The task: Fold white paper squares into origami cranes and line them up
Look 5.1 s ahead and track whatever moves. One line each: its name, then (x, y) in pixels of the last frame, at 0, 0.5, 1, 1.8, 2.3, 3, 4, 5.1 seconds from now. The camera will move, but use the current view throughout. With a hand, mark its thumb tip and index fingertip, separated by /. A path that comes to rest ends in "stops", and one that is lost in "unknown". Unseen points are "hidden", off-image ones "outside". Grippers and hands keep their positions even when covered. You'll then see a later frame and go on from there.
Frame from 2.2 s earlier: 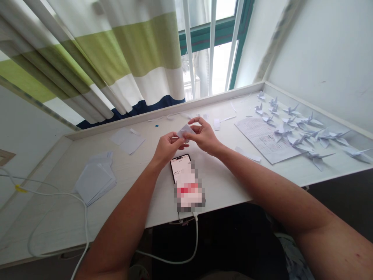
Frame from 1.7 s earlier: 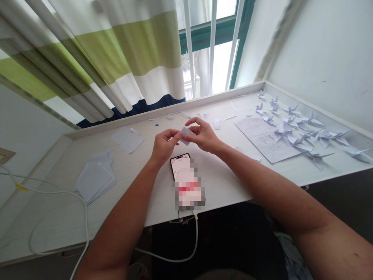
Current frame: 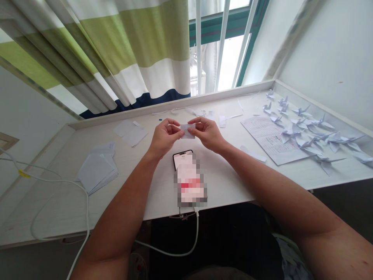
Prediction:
left hand: (189, 132)/(180, 127) (187, 127)/(178, 124) (188, 127)/(185, 129) (187, 130)/(183, 131) (186, 132)/(178, 136) (187, 129)/(185, 128) (189, 132)/(180, 124) (191, 129)/(180, 123)

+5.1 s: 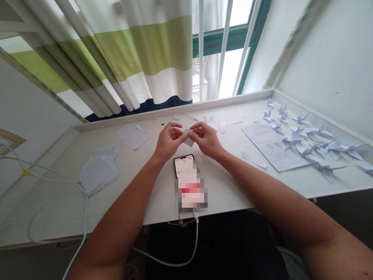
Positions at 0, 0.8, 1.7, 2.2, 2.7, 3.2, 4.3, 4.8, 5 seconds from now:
left hand: (192, 134)/(182, 128) (195, 137)/(194, 141) (196, 141)/(194, 145) (197, 141)/(194, 145) (195, 139)/(195, 142) (195, 140)/(195, 142) (195, 140)/(196, 144) (198, 142)/(197, 146) (198, 144)/(198, 147)
right hand: (186, 132)/(191, 131) (191, 130)/(189, 128) (191, 132)/(191, 134) (191, 131)/(192, 133) (187, 132)/(190, 139) (191, 129)/(192, 138) (186, 134)/(191, 140) (185, 135)/(189, 140) (186, 136)/(187, 141)

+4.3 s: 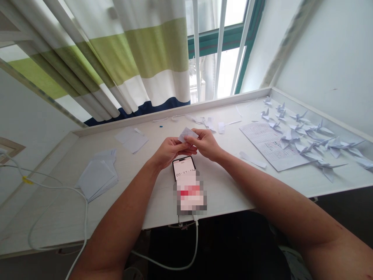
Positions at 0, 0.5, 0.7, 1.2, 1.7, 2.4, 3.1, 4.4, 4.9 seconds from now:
left hand: (193, 142)/(194, 145) (195, 144)/(195, 147) (196, 146)/(196, 149) (196, 145)/(196, 147) (196, 145)/(196, 148) (193, 140)/(192, 142) (190, 139)/(191, 141) (188, 134)/(191, 137) (192, 138)/(193, 137)
right hand: (183, 136)/(188, 142) (182, 138)/(187, 142) (182, 138)/(184, 143) (183, 136)/(186, 140) (183, 137)/(189, 142) (185, 131)/(189, 140) (186, 133)/(184, 131) (189, 126)/(188, 129) (186, 128)/(189, 135)

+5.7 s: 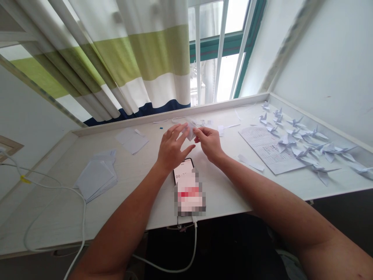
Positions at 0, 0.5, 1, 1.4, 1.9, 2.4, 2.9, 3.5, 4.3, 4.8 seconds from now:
small folded white paper: (190, 131) (186, 131) (189, 135) (192, 139) (191, 139) (190, 136) (191, 137) stops
left hand: (194, 144)/(192, 128) (186, 133)/(188, 135) (187, 134)/(188, 134) (191, 139)/(190, 142) (190, 138)/(190, 141) (187, 134)/(190, 138) (191, 137)/(192, 140) stops
right hand: (192, 126)/(192, 134) (187, 131)/(188, 126) (189, 132)/(189, 129) (191, 134)/(189, 132) (190, 134)/(187, 131) (190, 131)/(192, 129) (189, 132)/(193, 130) (188, 132)/(192, 132) (189, 133)/(191, 129) (188, 132)/(192, 128)

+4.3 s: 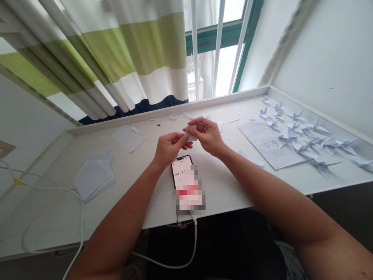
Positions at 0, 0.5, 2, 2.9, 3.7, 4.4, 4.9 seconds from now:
right hand: (186, 129)/(189, 125) (186, 129)/(189, 124) (186, 124)/(191, 134) (186, 125)/(186, 130) (187, 123)/(186, 130) stops

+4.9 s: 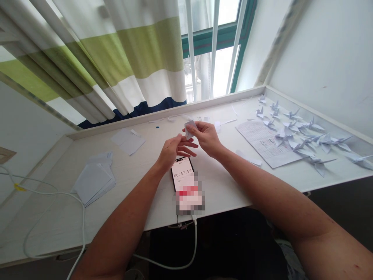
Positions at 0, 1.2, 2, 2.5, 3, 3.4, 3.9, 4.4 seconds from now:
small folded white paper: (190, 129) (189, 131) (187, 135) (186, 135) (180, 131) (180, 133) (183, 130) (182, 129)
left hand: (184, 131)/(194, 141) (188, 135)/(191, 141) (188, 136)/(189, 139) (187, 134)/(188, 136) (182, 130)/(181, 138) (180, 129)/(182, 137) stops
right hand: (186, 123)/(184, 130) (185, 126)/(183, 131) (181, 131)/(179, 133) (183, 126)/(179, 130) (188, 132)/(180, 129) (184, 139)/(180, 138) (183, 131)/(186, 130) (183, 130)/(185, 129)

